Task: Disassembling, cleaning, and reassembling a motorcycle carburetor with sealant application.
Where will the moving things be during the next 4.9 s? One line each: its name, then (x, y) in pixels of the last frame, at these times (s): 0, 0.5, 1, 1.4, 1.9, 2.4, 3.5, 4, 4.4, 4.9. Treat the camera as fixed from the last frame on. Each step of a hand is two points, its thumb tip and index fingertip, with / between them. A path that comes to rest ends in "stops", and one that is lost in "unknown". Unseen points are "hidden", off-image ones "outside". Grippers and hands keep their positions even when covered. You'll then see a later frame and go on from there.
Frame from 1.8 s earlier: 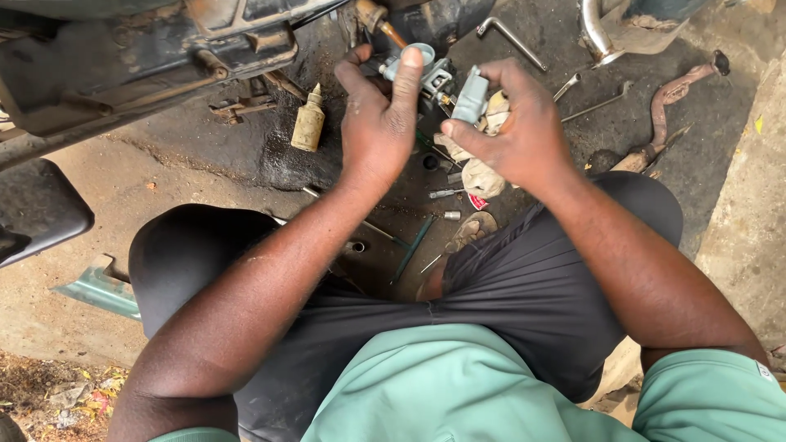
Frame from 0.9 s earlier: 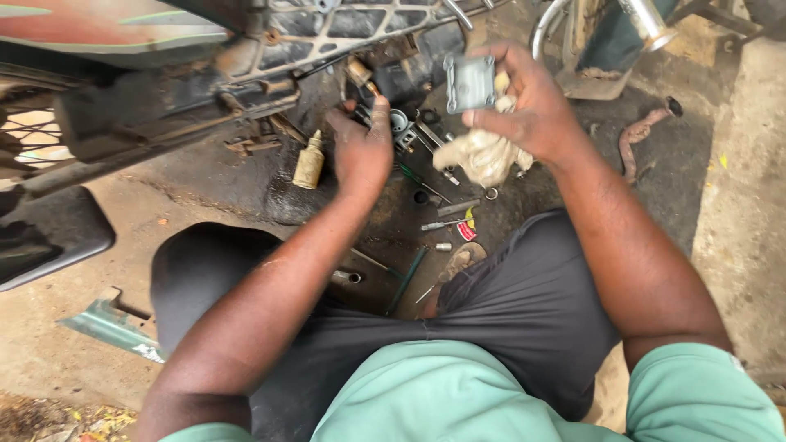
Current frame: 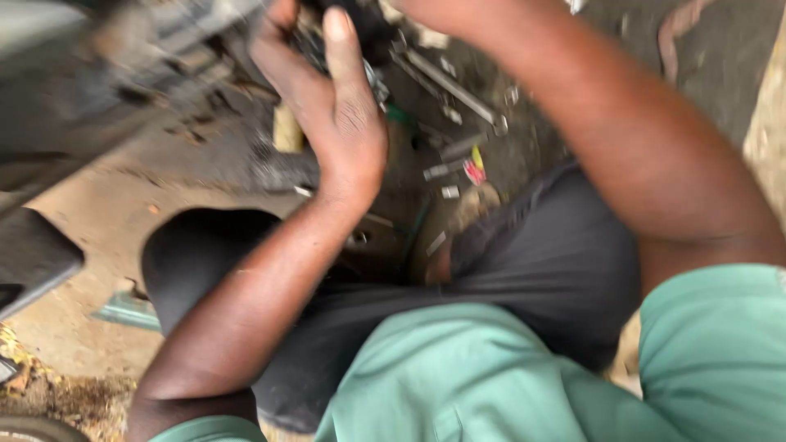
dirty beige rag: (502, 131) (514, 146) stops
silver carburetor body: (378, 86) (336, 64) stops
red and white sealant tube: (474, 173) (474, 173) (474, 173) (474, 173) (467, 119) (458, 54) (448, 59) (386, 67) stops
small flat screwdriver: (443, 169) (443, 169) (443, 169) (443, 169) (443, 169) (443, 169) (454, 138) (406, 67) (362, 58) (353, 48)
left hand: (345, 34)/(310, 22) (506, 56)/(493, 58) (507, 70)/(498, 71) (481, 56)/(472, 59) (454, 90)/(433, 64) (471, 59)/(448, 55) (449, 35)/(461, 22) (384, 46)/(399, 36) (384, 47)/(393, 21) (385, 48)/(388, 18)

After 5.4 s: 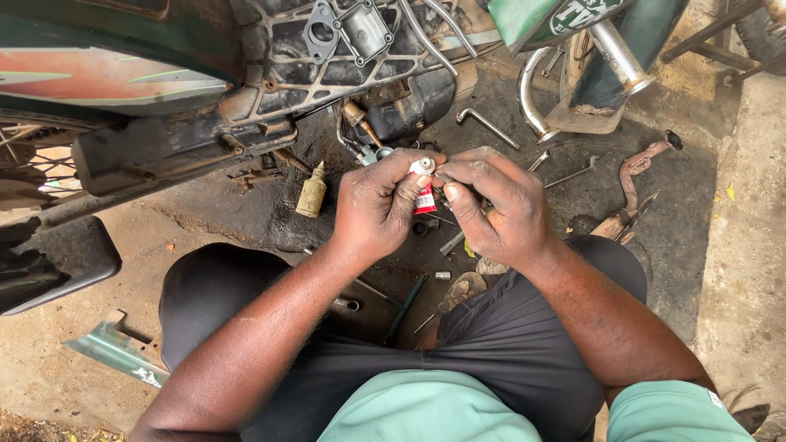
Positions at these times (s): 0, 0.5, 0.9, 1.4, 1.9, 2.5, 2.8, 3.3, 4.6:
red and white sealant tube: (424, 189) (436, 203) (438, 205) (424, 178) (430, 187) (432, 192) stops
small flat screwdriver: (447, 179) (491, 192) (482, 199) (457, 167) (450, 168) (449, 173) (447, 173) (450, 177) (491, 183)
left hand: (429, 169)/(438, 156) (441, 183)/(450, 143) (443, 185)/(453, 149) (426, 159)/(437, 168) (438, 170)/(445, 170) (439, 173)/(436, 182) (438, 176)/(429, 184) (441, 180)/(429, 186) (440, 169)/(436, 183)
right hand: (447, 185)/(444, 167) (447, 189)/(450, 174) (447, 181)/(452, 176) (464, 163)/(462, 155) (450, 175)/(447, 153) (453, 181)/(446, 157) (457, 186)/(445, 158) (452, 184)/(448, 166) (449, 181)/(445, 187)

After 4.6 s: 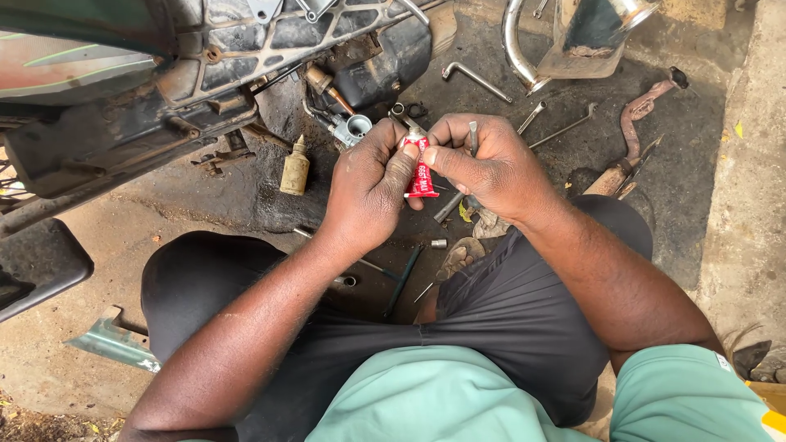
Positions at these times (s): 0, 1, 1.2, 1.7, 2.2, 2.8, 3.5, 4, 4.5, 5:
red and white sealant tube: (419, 168) (413, 169) (416, 170) (424, 172) (415, 169) (414, 161) (413, 170) (409, 182) (408, 188) (409, 167)
small flat screwdriver: (473, 153) (467, 169) (474, 165) (479, 167) (466, 169) (470, 164) (466, 173) (480, 157) (476, 177) (491, 151)
left hand: (415, 143)/(414, 158) (410, 144)/(416, 165) (409, 144)/(419, 164) (414, 143)/(417, 162) (410, 141)/(415, 164) (408, 133)/(415, 153) (411, 139)/(417, 162) (411, 155)/(427, 165) (403, 164)/(416, 176) (401, 153)/(413, 167)
right hand: (427, 155)/(425, 161) (425, 157)/(422, 164) (431, 157)/(427, 164) (436, 150)/(430, 157) (428, 153)/(424, 160) (429, 146)/(426, 150) (428, 155)/(425, 157) (429, 179)/(416, 146) (431, 188)/(415, 166) (446, 168)/(443, 167)

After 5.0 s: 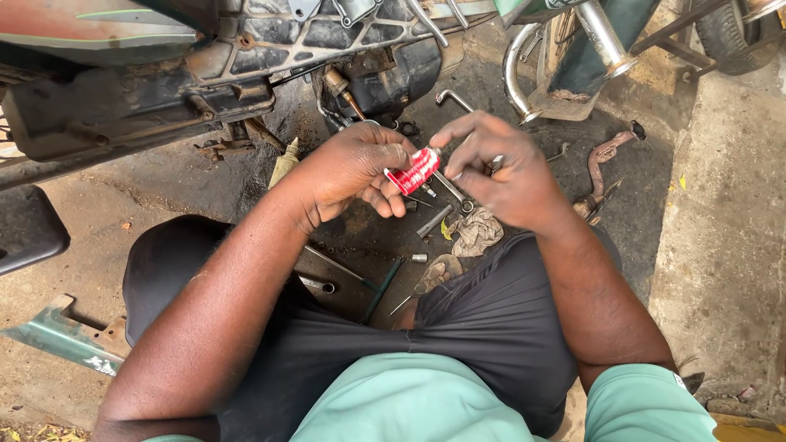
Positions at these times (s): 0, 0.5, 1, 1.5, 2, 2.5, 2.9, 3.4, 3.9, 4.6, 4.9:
red and white sealant tube: (415, 171) (423, 171) (427, 177) (430, 180) (429, 180) (430, 185) (431, 185) (451, 185) (454, 181) (431, 189) (419, 179)
small flat screwdriver: (496, 163) (502, 159) (500, 164) (508, 163) (510, 162) (504, 168) (510, 180) (504, 182) (501, 181) hidden hidden
left hand: (410, 156)/(419, 171) (422, 157)/(426, 171) (436, 163)/(433, 180) (436, 165)/(439, 177) (428, 163)/(436, 177) (429, 165)/(445, 173) (434, 162)/(449, 180) (449, 165)/(459, 190) (448, 166)/(460, 187) (436, 172)/(421, 191) (426, 162)/(409, 181)
right hand: (451, 174)/(450, 172) (450, 174)/(453, 107) (450, 177)/(454, 112) (453, 178)/(468, 101) (453, 178)/(465, 111) (453, 175)/(490, 93) (460, 174)/(504, 118) (464, 160)/(510, 118) (463, 152)/(504, 124) (460, 162)/(448, 137) (464, 156)/(442, 151)

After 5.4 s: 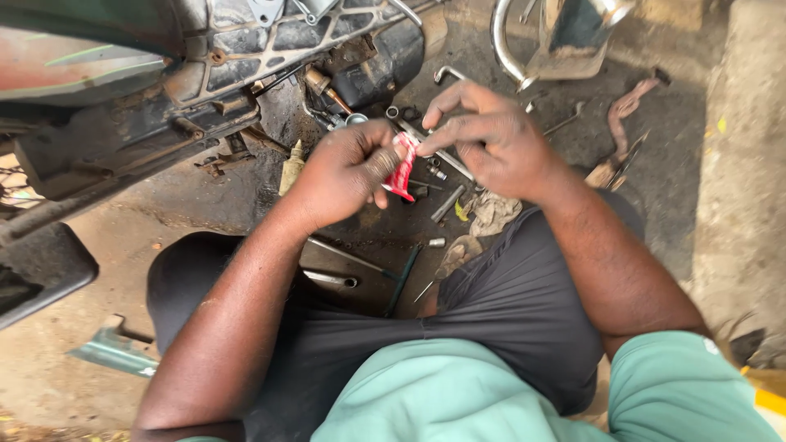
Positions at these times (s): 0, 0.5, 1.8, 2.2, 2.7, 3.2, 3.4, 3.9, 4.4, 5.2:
grey metal carburetor float bowl: (317, 6) (317, 6) (409, 82) (409, 109) (419, 114) (414, 109) (414, 106) (407, 95) (405, 90) (403, 84)
red and white sealant tube: (402, 166) hidden (451, 208) stops
left hand: (405, 144)/(392, 165) (409, 228)/(399, 208) (394, 120)/(383, 28) (406, 143)/(396, 65) (416, 152)/(407, 68) (408, 146)/(404, 64) (410, 143)/(400, 56) (407, 133)/(385, 43) (404, 130)/(383, 45) (405, 122)/(377, 47)
right hand: (460, 137)/(425, 147) (459, 133)/(433, 97) (485, 118)/(477, 74) (471, 120)/(454, 104) (473, 123)/(447, 104) (475, 122)/(447, 118) (476, 124)/(445, 114) (473, 132)/(440, 118) (478, 130)/(451, 107) (487, 132)/(479, 64)

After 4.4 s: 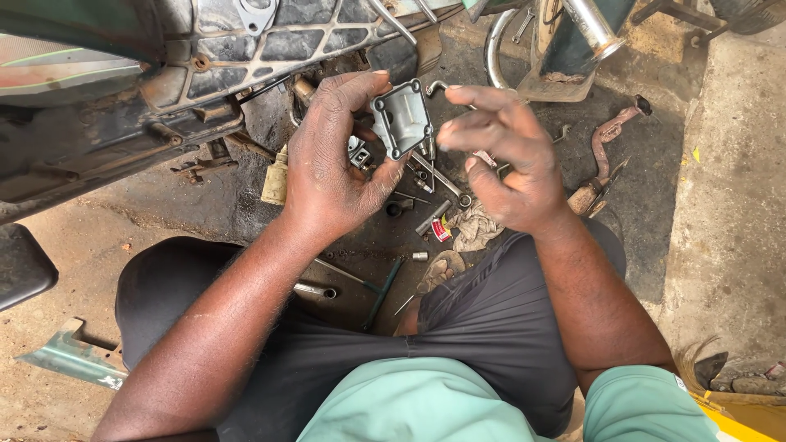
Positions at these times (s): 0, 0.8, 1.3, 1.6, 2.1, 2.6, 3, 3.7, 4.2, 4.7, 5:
grey metal carburetor float bowl: (402, 118) (400, 111) (395, 109) (391, 107) (388, 102) (393, 107) (399, 111) (399, 110) (399, 110) (410, 118) (409, 121)
left hand: (399, 157)/(381, 75) (400, 149)/(375, 76) (401, 146)/(371, 77) (398, 147)/(364, 73) (394, 142)/(352, 68) (399, 143)/(354, 70) (404, 151)/(372, 79) (400, 150)/(372, 76) (399, 148)/(370, 79) (414, 159)/(381, 81) (408, 162)/(380, 77)
right hand: (473, 159)/(447, 137) (482, 161)/(476, 97) (465, 161)/(446, 121) (462, 163)/(443, 130) (455, 170)/(435, 132) (453, 164)/(424, 151) (452, 170)/(418, 156) (455, 171)/(420, 141) (447, 182)/(418, 151) (445, 172)/(416, 160) (459, 176)/(436, 146)

